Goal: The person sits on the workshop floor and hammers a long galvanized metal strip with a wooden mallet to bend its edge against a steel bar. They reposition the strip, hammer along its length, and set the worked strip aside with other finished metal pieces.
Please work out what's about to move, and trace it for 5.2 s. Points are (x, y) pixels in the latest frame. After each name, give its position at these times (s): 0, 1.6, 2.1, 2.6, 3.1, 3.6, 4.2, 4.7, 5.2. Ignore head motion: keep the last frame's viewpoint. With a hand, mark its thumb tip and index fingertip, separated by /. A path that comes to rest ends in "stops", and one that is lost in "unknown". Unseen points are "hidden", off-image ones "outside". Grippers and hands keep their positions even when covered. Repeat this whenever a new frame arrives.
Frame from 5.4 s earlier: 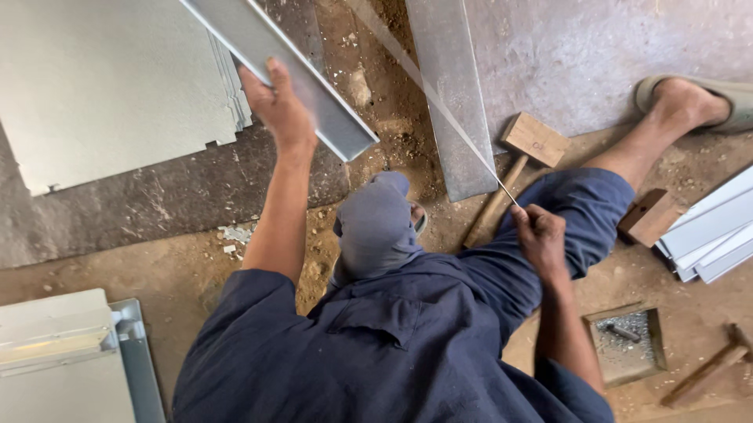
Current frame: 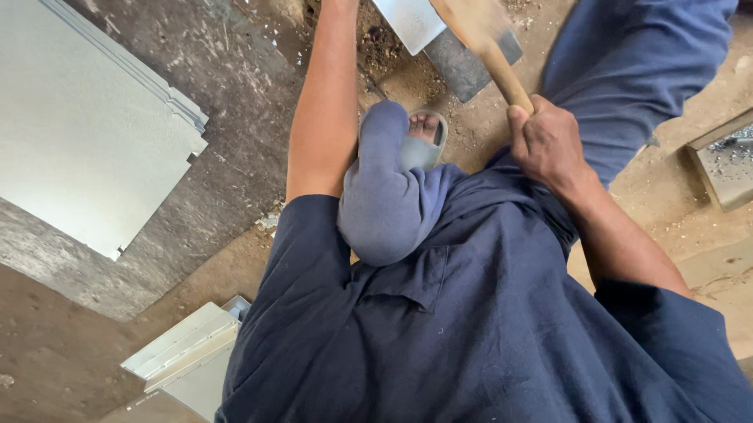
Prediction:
thin metal wire: hidden hidden (441, 4) outside outside outside outside outside outside
wooden mallet: (485, 41) (534, 66) outside outside outside outside outside outside outside
right hand: (514, 107)/(523, 124) (518, 107)/(520, 114) (518, 32)/(524, 49) outside outside outside outside outside outside

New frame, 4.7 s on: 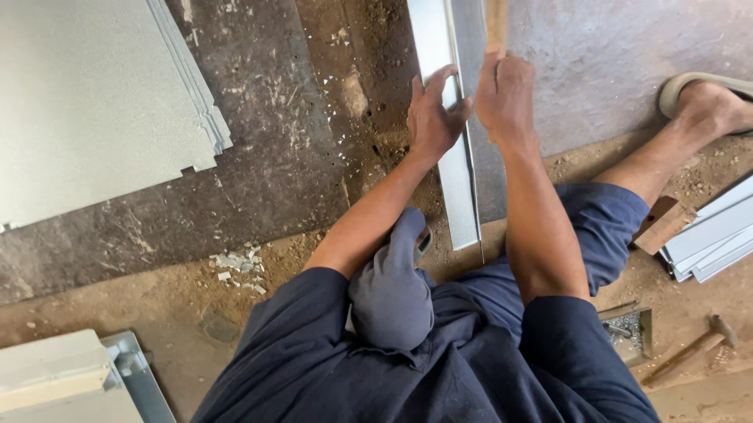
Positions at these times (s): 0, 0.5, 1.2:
wooden mallet: (497, 24) (497, 19) (516, 20)

